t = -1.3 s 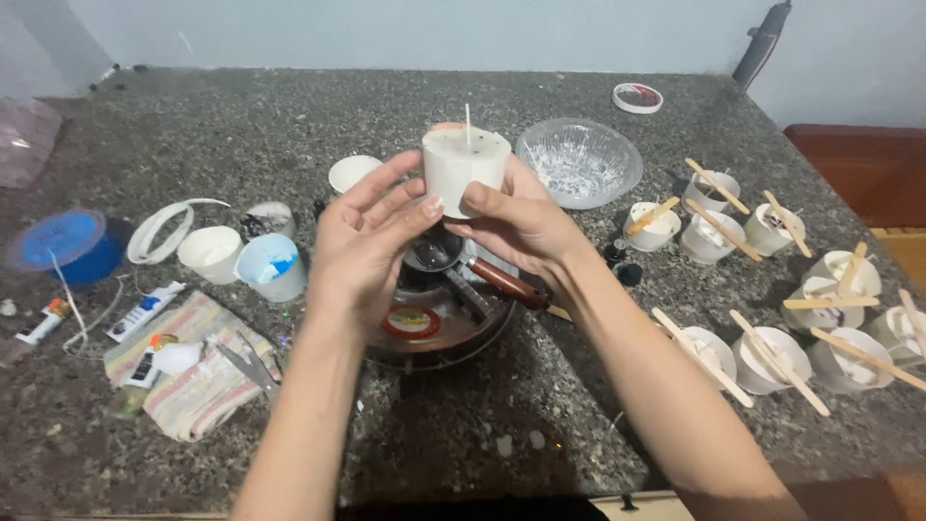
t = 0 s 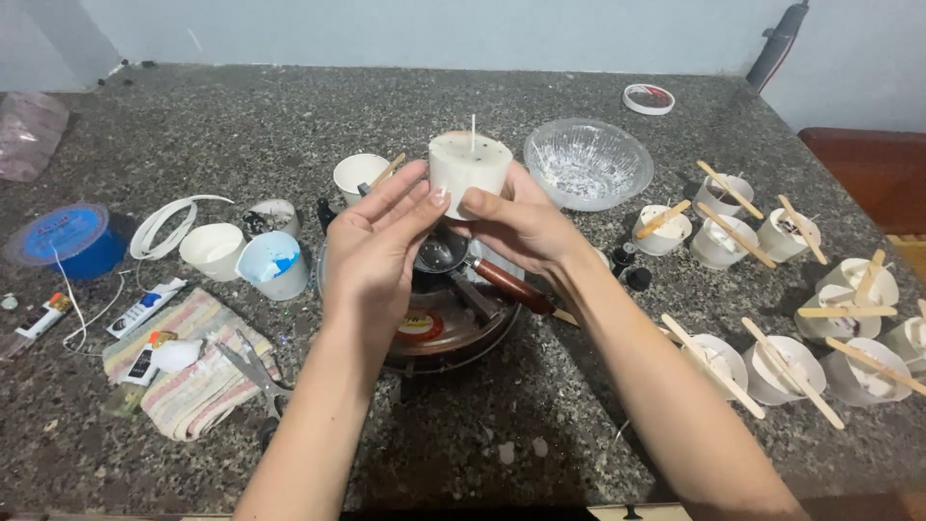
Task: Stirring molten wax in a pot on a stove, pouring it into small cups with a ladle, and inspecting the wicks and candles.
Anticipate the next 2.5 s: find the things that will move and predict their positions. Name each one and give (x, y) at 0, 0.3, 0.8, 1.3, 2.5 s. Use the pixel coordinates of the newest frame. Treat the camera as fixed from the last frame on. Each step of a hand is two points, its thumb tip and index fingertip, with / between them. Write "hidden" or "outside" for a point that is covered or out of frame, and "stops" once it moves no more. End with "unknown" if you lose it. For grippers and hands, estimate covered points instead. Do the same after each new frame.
left hand: (454, 194)/(421, 163) (452, 193)/(418, 162) (446, 191)/(406, 160) (428, 245)/(430, 245) (419, 233)/(440, 175)
right hand: (457, 192)/(439, 148) (446, 211)/(450, 132) (439, 220)/(440, 141) (454, 231)/(458, 147) (439, 219)/(469, 132)

